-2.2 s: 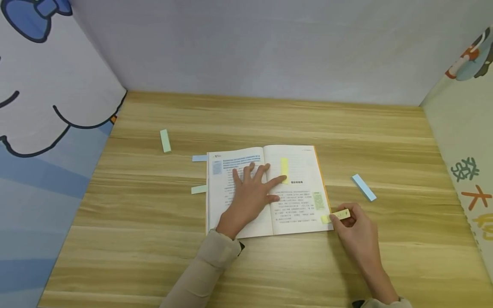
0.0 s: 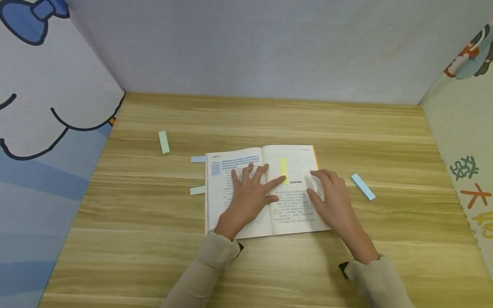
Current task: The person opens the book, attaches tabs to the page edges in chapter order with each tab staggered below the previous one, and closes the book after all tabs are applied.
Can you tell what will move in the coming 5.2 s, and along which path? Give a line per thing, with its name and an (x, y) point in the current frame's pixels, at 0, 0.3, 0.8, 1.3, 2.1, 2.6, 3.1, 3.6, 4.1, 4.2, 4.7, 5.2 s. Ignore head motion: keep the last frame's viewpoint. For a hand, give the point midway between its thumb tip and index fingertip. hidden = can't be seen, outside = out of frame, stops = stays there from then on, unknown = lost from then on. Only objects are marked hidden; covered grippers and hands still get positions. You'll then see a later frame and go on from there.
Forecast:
plain yellow paper strip: (284, 170) (284, 170) (287, 170) (298, 165) (330, 169) stops
left hand: (277, 185) (278, 185) (277, 184) (275, 182) (275, 182) (267, 182) (222, 196) (223, 195) (271, 197) (279, 199) (296, 209) (302, 243)
right hand: (304, 180) (291, 165) (284, 164) (298, 156) (311, 170) (279, 189) (277, 191) (277, 190) (295, 180) (302, 176) (315, 171) (293, 199)

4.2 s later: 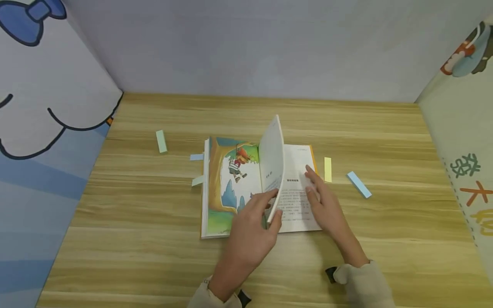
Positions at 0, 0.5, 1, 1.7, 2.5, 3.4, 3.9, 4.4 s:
orange illustrated storybook: (263, 188) (265, 188) (265, 187) (265, 184) (278, 182) (279, 188) (266, 190) (262, 179)
yellow sticky tab with writing: (328, 214) (328, 214) (328, 214) hidden hidden (315, 222) (309, 221) (302, 206)
left hand: (274, 198) (292, 208) (297, 242) (246, 241) (245, 229) (269, 219) (258, 222) (256, 201)
right hand: (299, 175) (310, 170) (289, 198) (313, 192) (333, 191) (310, 199) (273, 210) (267, 197)

